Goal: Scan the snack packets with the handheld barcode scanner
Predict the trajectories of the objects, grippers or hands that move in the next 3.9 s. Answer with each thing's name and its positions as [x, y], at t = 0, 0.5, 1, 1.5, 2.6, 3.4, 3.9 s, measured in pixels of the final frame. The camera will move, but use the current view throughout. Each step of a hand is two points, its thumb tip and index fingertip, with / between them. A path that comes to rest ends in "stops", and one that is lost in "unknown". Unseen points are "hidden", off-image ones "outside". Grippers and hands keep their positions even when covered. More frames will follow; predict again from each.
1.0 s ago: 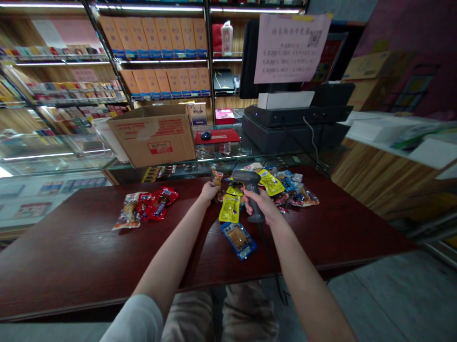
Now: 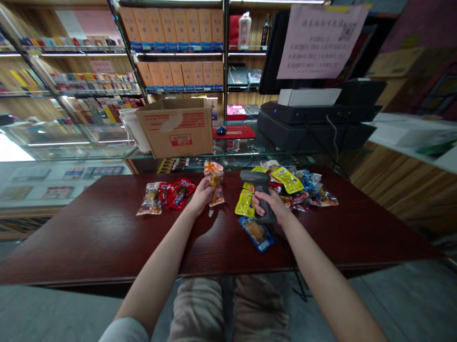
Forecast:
handheld barcode scanner: [261, 191] [258, 194] [258, 194] [259, 193] [284, 187] [244, 196] [246, 198]
orange and clear snack packet: [215, 183] [212, 189] [217, 192] [217, 185] [176, 194] stops
yellow snack packet: [246, 200] [246, 200] [246, 200] [246, 200] [247, 199] [208, 188] [211, 189]
left hand: [217, 188]/[215, 179] [214, 182]/[221, 180] [228, 193]/[226, 188] [224, 192]/[221, 181] [249, 202]/[243, 198] [211, 188]/[204, 185] [211, 191]/[206, 186]
right hand: [254, 193]/[253, 192] [252, 196]/[254, 197] [250, 197]/[249, 196] [252, 197]/[254, 197] [276, 188]/[275, 186] [236, 201]/[235, 198] [237, 201]/[237, 198]

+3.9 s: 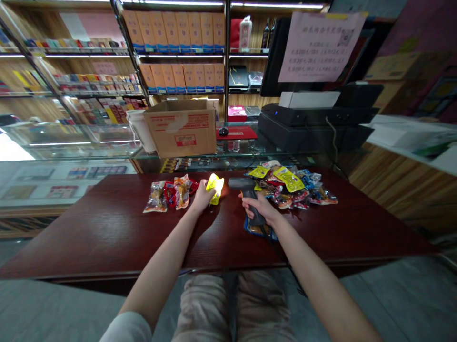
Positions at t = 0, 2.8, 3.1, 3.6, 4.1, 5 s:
handheld barcode scanner: [249, 196] [288, 190] [280, 198] [279, 198] [283, 195] [290, 191]
yellow snack packet: [258, 172] [244, 180] [232, 181] [232, 182] [211, 184] [202, 184]
left hand: [215, 190]/[210, 185] [236, 176]/[232, 178] [224, 179]/[219, 181] [225, 180]/[219, 182] [206, 180]/[203, 174] [234, 176]/[228, 178]
right hand: [241, 198]/[240, 196] [282, 192]/[278, 190] [273, 200]/[272, 199] [271, 202]/[276, 203] [277, 198]/[274, 195] [283, 193]/[278, 190]

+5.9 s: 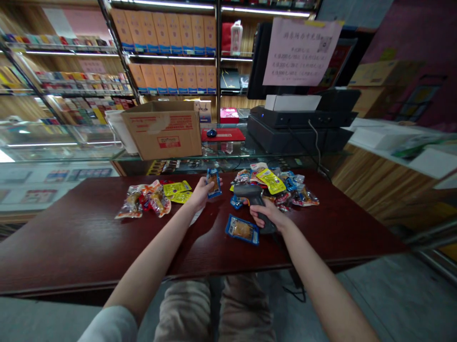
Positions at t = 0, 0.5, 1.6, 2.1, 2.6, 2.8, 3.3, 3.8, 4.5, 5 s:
handheld barcode scanner: [256, 202] [253, 206] [267, 195] [269, 194] [260, 199] [256, 202] [251, 204] [251, 205] [265, 196] [269, 192]
blue snack packet: [214, 183] [212, 189] [167, 181] [171, 194] stops
blue snack packet: [243, 230] [243, 230] [243, 230] [236, 217] [211, 189] [207, 182] [209, 183] [211, 184] [177, 187] [194, 191]
left hand: [216, 182]/[212, 180] [217, 185]/[209, 185] [177, 183]/[177, 176] [228, 214]/[226, 211] [204, 187]/[205, 181] [206, 187]/[205, 180] [210, 188]/[206, 183] [211, 189]/[209, 183] [172, 187]/[173, 183] [237, 186]/[233, 188]
right hand: [249, 208]/[247, 205] [246, 210]/[245, 207] [260, 197]/[257, 193] [262, 196]/[260, 193] [254, 202]/[255, 201] [249, 205]/[251, 204] [244, 209]/[243, 205] [244, 210]/[242, 207] [258, 198]/[260, 197] [261, 194]/[265, 195]

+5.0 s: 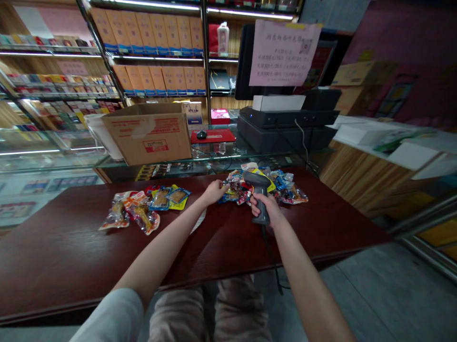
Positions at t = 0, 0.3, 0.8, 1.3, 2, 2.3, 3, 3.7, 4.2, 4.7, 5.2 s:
handheld barcode scanner: [259, 192] [259, 193] [257, 195] [222, 192] [215, 193] [216, 194] [260, 183] [255, 187] [238, 193] [212, 191] [214, 193]
dark red and clear snack packet: [239, 191] [230, 187] [212, 181] [186, 192] [187, 195] [188, 195] [165, 194] [174, 196] hidden hidden hidden
yellow snack packet: hidden hidden [230, 188] [230, 188] [230, 188] [230, 188] [230, 188] [227, 185] [189, 182] [179, 181] [182, 182]
right hand: [251, 194]/[255, 196] [251, 194]/[255, 196] [249, 195]/[251, 194] [214, 197]/[217, 194] [206, 199]/[208, 198] [206, 200]/[207, 196] [252, 184]/[259, 189] [249, 186]/[252, 190] [231, 195]/[234, 197] [202, 191]/[204, 192] [204, 195]/[208, 196]

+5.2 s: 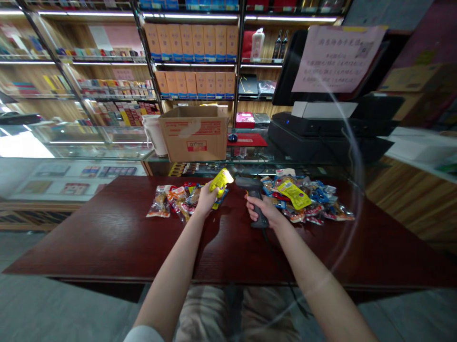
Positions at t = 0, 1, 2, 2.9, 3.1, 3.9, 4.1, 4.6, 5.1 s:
handheld barcode scanner: [255, 197] [299, 191] [291, 195] [275, 199] [275, 200] [274, 201] [271, 203] [272, 202] [282, 196]
yellow snack packet: [220, 181] [208, 191] stops
blue snack packet: [265, 202] [265, 202] [237, 186] [233, 190] [233, 192] [234, 194] [236, 196] [235, 193] [190, 188]
left hand: [221, 189]/[222, 182] [251, 201]/[253, 197] [238, 190]/[228, 188] [226, 193]/[232, 194] [227, 193]/[230, 192] [235, 190]/[235, 190] [236, 192]/[236, 193] [236, 193]/[236, 196] [186, 184]/[183, 182]
right hand: [246, 197]/[246, 198] [293, 188]/[295, 192] [284, 194]/[283, 196] [269, 203]/[264, 200] [269, 204]/[264, 201] [267, 206]/[262, 202] [264, 207]/[260, 205] [265, 206]/[261, 203] [274, 198]/[271, 195]

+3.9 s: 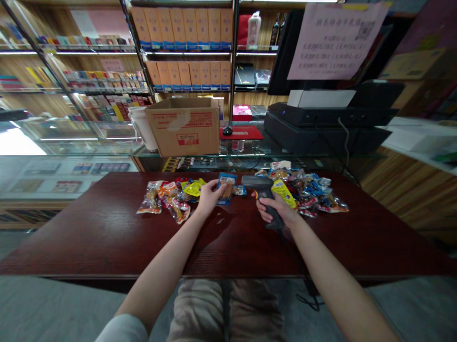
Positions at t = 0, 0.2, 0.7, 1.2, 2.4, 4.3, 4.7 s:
handheld barcode scanner: [266, 195] [262, 197] [264, 196] [274, 190] [267, 193] [323, 203] [287, 205]
blue snack packet: [226, 188] [228, 191] [227, 187] [181, 183] [184, 187] stops
blue snack packet: [240, 191] [240, 191] [240, 191] [240, 191] [228, 183] [192, 184] [192, 184]
yellow snack packet: [284, 194] [284, 194] [284, 194] [284, 194] [284, 194] hidden [244, 190]
left hand: [227, 184]/[227, 184] [228, 187]/[228, 187] [228, 187]/[228, 190] [177, 179]/[174, 177] [228, 191]/[223, 183] unknown
right hand: [259, 199]/[254, 196] [255, 201]/[252, 199] [256, 200]/[253, 197] [266, 191]/[263, 189] [258, 196]/[254, 193] [312, 202]/[311, 200] [278, 204]/[274, 203]

